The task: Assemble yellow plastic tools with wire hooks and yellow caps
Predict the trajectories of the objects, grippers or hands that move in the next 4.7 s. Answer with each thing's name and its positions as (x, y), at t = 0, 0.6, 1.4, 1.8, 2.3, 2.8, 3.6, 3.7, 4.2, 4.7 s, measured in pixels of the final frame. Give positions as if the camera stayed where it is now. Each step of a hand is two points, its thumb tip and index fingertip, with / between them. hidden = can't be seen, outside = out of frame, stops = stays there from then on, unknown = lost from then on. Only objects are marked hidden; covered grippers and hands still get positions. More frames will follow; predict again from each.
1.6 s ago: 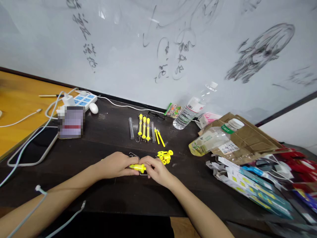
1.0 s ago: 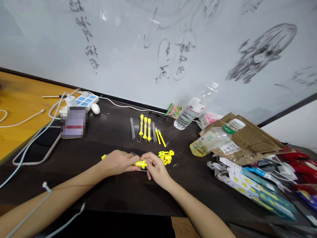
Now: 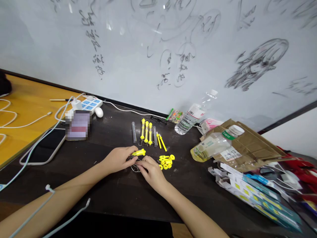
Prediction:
yellow plastic spring-scale rod: (136, 153) (137, 158) (138, 151) (133, 150) stops
yellow round cap: (143, 152) (145, 164) stops
clear plastic tube: hidden (140, 158) (146, 150) (143, 150) (141, 149) (140, 147) stops
small yellow plastic sleeve: hidden (148, 157) (160, 149) (160, 151) (159, 149) (160, 149) (167, 155) (164, 157) (167, 154) (167, 154)
left hand: (136, 158)/(138, 154) (138, 162)/(142, 154) (134, 144)/(135, 151) (135, 148)/(133, 150) (133, 145)/(128, 151) (130, 141)/(122, 149) (130, 142)/(123, 149) (130, 141)/(123, 149) (130, 141)/(123, 149) (129, 137)/(130, 149)
right hand: (139, 166)/(134, 165) (146, 159)/(146, 153) (160, 148)/(159, 147) (156, 150)/(158, 149) (162, 148)/(159, 148) (163, 147)/(161, 147) (167, 146)/(164, 149) (161, 148)/(161, 148) (159, 149)/(160, 150) (158, 149)/(160, 151)

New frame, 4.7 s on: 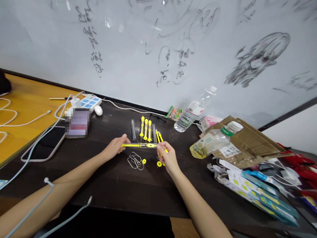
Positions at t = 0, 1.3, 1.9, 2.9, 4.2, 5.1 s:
yellow plastic spring-scale rod: (131, 145) (131, 143) (131, 142) (132, 145) (148, 151) (149, 154)
clear plastic tube: (137, 145) (137, 143) (136, 142) (138, 144) (153, 149) (153, 151)
small yellow plastic sleeve: (165, 151) (172, 147) (169, 149) hidden hidden hidden
thin yellow plastic stick: (151, 145) (150, 142) (150, 141) (153, 144) (169, 142) (167, 143)
left hand: (127, 135)/(129, 146) (128, 134)/(127, 144) (127, 134)/(127, 143) (130, 136)/(129, 145) (141, 158)/(141, 164) (142, 160)/(141, 167)
right hand: (157, 145)/(158, 147) (163, 143)/(164, 144) (167, 147)/(163, 144) (163, 144)/(160, 141) (163, 143)/(162, 145) (163, 144)/(161, 146)

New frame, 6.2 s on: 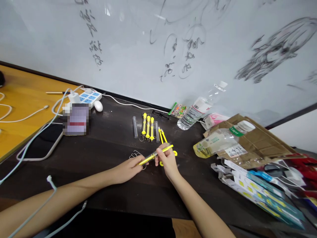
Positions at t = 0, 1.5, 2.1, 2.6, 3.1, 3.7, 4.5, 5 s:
yellow plastic spring-scale rod: (147, 160) (136, 145) (130, 141) (135, 149) (135, 155) (138, 160) (143, 153) (140, 151)
clear plastic tube: (157, 154) (165, 142) (138, 120) (138, 126) stops
clear plastic tube: (135, 126) (135, 126) (135, 126) (135, 126) (135, 126) (110, 120) (135, 127) (135, 127)
thin yellow plastic stick: (167, 148) (142, 132) (136, 127) (147, 140) (151, 152) stops
metal wire hook: hidden hidden hidden hidden (124, 162) (128, 168) hidden hidden
yellow round cap: hidden (131, 155) (127, 150) (127, 155) (127, 158) (131, 165) hidden hidden
left hand: (143, 165)/(145, 170) (138, 144)/(139, 144) (134, 139)/(132, 141) (137, 147)/(139, 149) (134, 144)/(136, 143) (112, 133)/(118, 126) (147, 151)/(150, 144) (146, 151)/(147, 150)
right hand: (157, 148)/(159, 152) (167, 133)/(166, 130) (136, 124)/(138, 119) (145, 145)/(142, 143) (149, 152)/(144, 150) (148, 154)/(143, 152) (149, 152)/(151, 150) (149, 153)/(151, 154)

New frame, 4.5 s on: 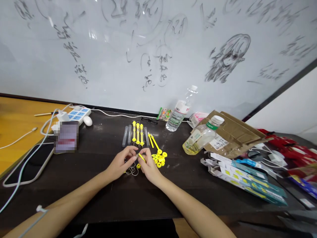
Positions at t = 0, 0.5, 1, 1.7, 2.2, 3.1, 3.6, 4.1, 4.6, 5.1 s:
yellow plastic spring-scale rod: (133, 159) (130, 157) (132, 158) (132, 159) hidden hidden (122, 162) (130, 162) (129, 152) (133, 159)
metal wire hook: hidden hidden hidden hidden hidden hidden hidden (132, 180) (134, 171) (136, 163)
yellow round cap: hidden hidden hidden hidden hidden hidden (118, 170) (131, 173) (136, 160) (135, 158)
left hand: (136, 156)/(138, 150) (135, 156)/(136, 156) (133, 158)/(136, 157) (132, 158)/(134, 157) (132, 159)/(132, 161) (132, 153)/(135, 150) (131, 148)/(134, 148) (131, 146)/(130, 146) (123, 141)/(122, 141) (135, 161)/(138, 155)
right hand: (138, 157)/(140, 155) (138, 158)/(140, 159) (139, 154)/(142, 161) (136, 162)/(137, 158) (139, 158)/(135, 156) (145, 158)/(144, 158) (147, 157)/(146, 157) (139, 156)/(137, 163) (133, 163)/(137, 164) (136, 159)/(140, 162)

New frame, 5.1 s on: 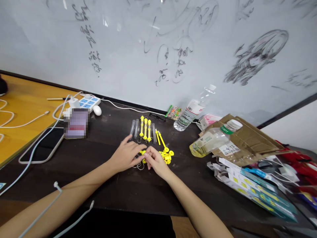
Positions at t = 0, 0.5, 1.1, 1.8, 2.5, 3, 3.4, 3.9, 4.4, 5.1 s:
metal wire hook: (144, 157) (146, 151) (146, 151) (145, 152) (145, 153) (145, 153) (144, 153) (144, 152) stops
yellow round cap: (143, 152) (140, 151) (140, 150) (142, 158) (140, 154) (140, 157) (139, 156) (139, 157) (140, 156) hidden
left hand: (143, 155)/(146, 150) (141, 154)/(143, 152) (142, 153)/(145, 152) (144, 163)/(149, 148) (142, 158)/(146, 147) (142, 161)/(147, 151) (141, 159)/(147, 150) (141, 160)/(148, 149) (143, 158)/(149, 147) (143, 159)/(149, 150)
right hand: (144, 154)/(147, 157) (146, 152)/(145, 155) (145, 152)/(145, 155) (147, 150)/(145, 156) (142, 155)/(145, 162) (142, 162)/(143, 168) (142, 160)/(140, 164) (143, 160)/(143, 168) stops

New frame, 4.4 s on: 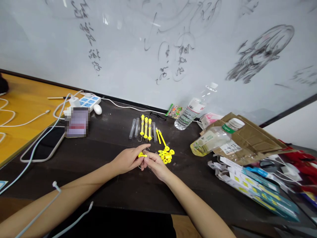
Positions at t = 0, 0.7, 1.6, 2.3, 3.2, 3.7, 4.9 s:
yellow plastic spring-scale rod: (141, 155) (142, 156) (143, 155) (144, 152) (143, 152) (133, 139) (136, 151)
yellow round cap: (141, 155) hidden hidden hidden hidden hidden (134, 151)
left hand: (143, 157)/(149, 146) (143, 157)/(149, 149) (142, 157)/(148, 149) (140, 153)/(139, 155) (142, 154)/(141, 156) (131, 141)/(131, 144) (138, 155)/(141, 143)
right hand: (145, 158)/(144, 166) (143, 160)/(141, 166) (142, 159)/(142, 169) (144, 153)/(144, 166) (144, 153)/(149, 164) (142, 157)/(148, 164) (140, 159)/(140, 150)

